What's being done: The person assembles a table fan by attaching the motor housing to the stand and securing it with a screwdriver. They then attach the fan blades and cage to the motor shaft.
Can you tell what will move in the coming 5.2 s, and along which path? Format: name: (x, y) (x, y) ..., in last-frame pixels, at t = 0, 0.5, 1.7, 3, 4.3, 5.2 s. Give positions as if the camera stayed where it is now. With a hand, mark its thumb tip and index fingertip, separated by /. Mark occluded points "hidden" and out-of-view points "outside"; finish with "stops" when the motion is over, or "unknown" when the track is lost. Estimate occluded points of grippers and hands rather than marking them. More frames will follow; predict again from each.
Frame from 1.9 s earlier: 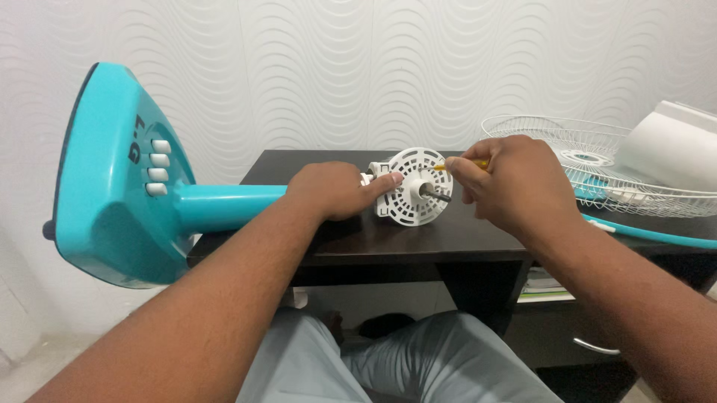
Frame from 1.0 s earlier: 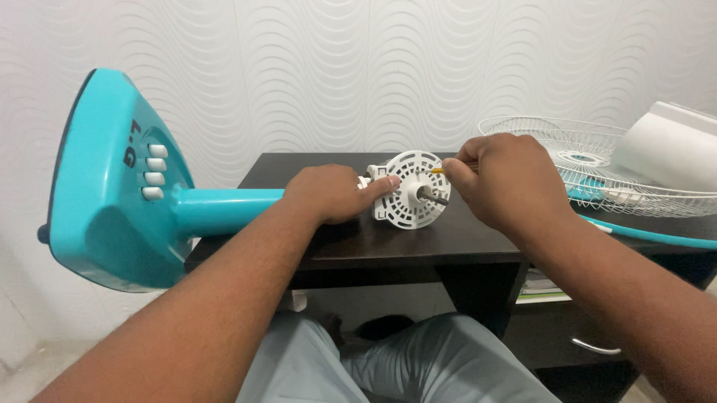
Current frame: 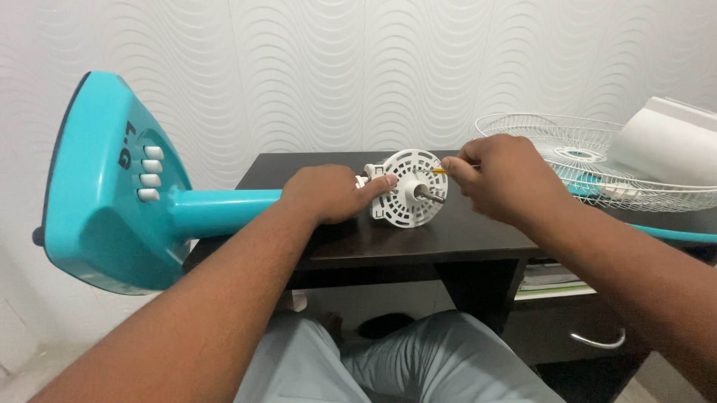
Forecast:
yellow-handled screwdriver: (443, 171) (441, 173) (660, 229) (609, 227) (677, 207) (472, 190)
left hand: (396, 184)/(349, 202) (396, 183)/(349, 202) (392, 172)/(350, 197) (391, 167)/(361, 182) (394, 166)/(362, 184) (399, 172)/(367, 189)
right hand: (442, 164)/(461, 189) (438, 185)/(445, 172) (629, 230)/(628, 243) (598, 239)/(590, 230) (650, 210)/(647, 220) (443, 190)/(441, 192)

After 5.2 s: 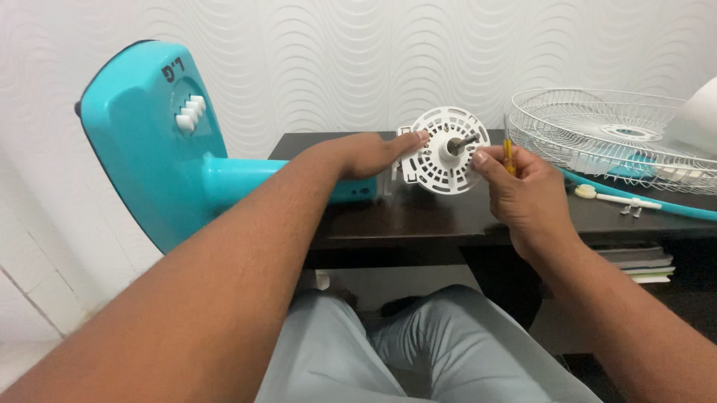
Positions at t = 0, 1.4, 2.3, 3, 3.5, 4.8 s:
yellow-handled screwdriver: (509, 154) (482, 167) stops
right hand: (476, 155)/(474, 158) (450, 175)/(456, 169) (456, 177)/(459, 169) (454, 174)/(465, 176) stops

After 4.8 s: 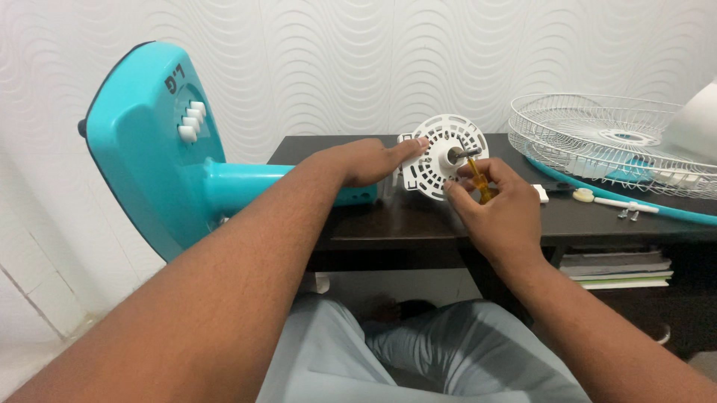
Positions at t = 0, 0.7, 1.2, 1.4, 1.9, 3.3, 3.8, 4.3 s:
yellow-handled screwdriver: (478, 177) (478, 174) (479, 175) (477, 167) (481, 172) (492, 168) (488, 171) (485, 169)
left hand: (425, 143)/(393, 172) (427, 143)/(394, 171) (425, 140)/(394, 165) (424, 138)/(395, 163) (425, 138)/(392, 164) (425, 138)/(395, 162) (421, 133)/(397, 158) (418, 133)/(393, 155)
right hand: (447, 184)/(462, 178) (450, 180)/(461, 182) (448, 177)/(458, 175) (448, 171)/(463, 171) (452, 179)/(462, 169) (462, 171)/(469, 169) (458, 180)/(462, 176) (456, 176)/(462, 169)

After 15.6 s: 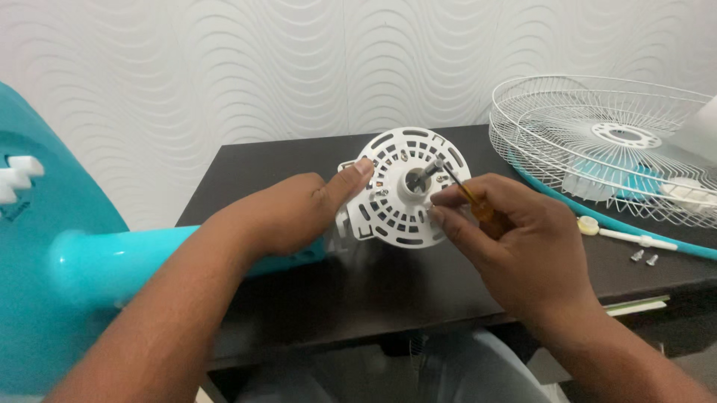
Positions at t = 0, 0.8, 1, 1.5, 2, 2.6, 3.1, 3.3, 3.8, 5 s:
teal table fan with white motor cover: (123, 266) (117, 274) (130, 272) (133, 267) (141, 266) (126, 273) (121, 269) (127, 268) (128, 267) (151, 241)
yellow-handled screwdriver: (477, 206) (485, 211) (483, 208) (483, 211) (479, 207) (474, 215) (482, 208) (481, 207) (481, 206) (503, 232)
left hand: (369, 167)/(340, 228) (379, 166)/(350, 228) (385, 167)/(353, 221) (385, 166)/(358, 210) (387, 166)/(357, 213) (386, 169)/(355, 222) (387, 161)/(360, 206) (382, 167)/(354, 205) (384, 161)/(352, 193) (385, 150)/(347, 182)
right hand: (436, 215)/(442, 205) (441, 223)/(450, 214) (447, 223)/(456, 219) (438, 224)/(453, 213) (439, 222)/(460, 217) (426, 220)/(442, 213) (433, 221)/(440, 209) (436, 218)/(449, 213) (435, 216)/(442, 210) (485, 247)/(488, 218)

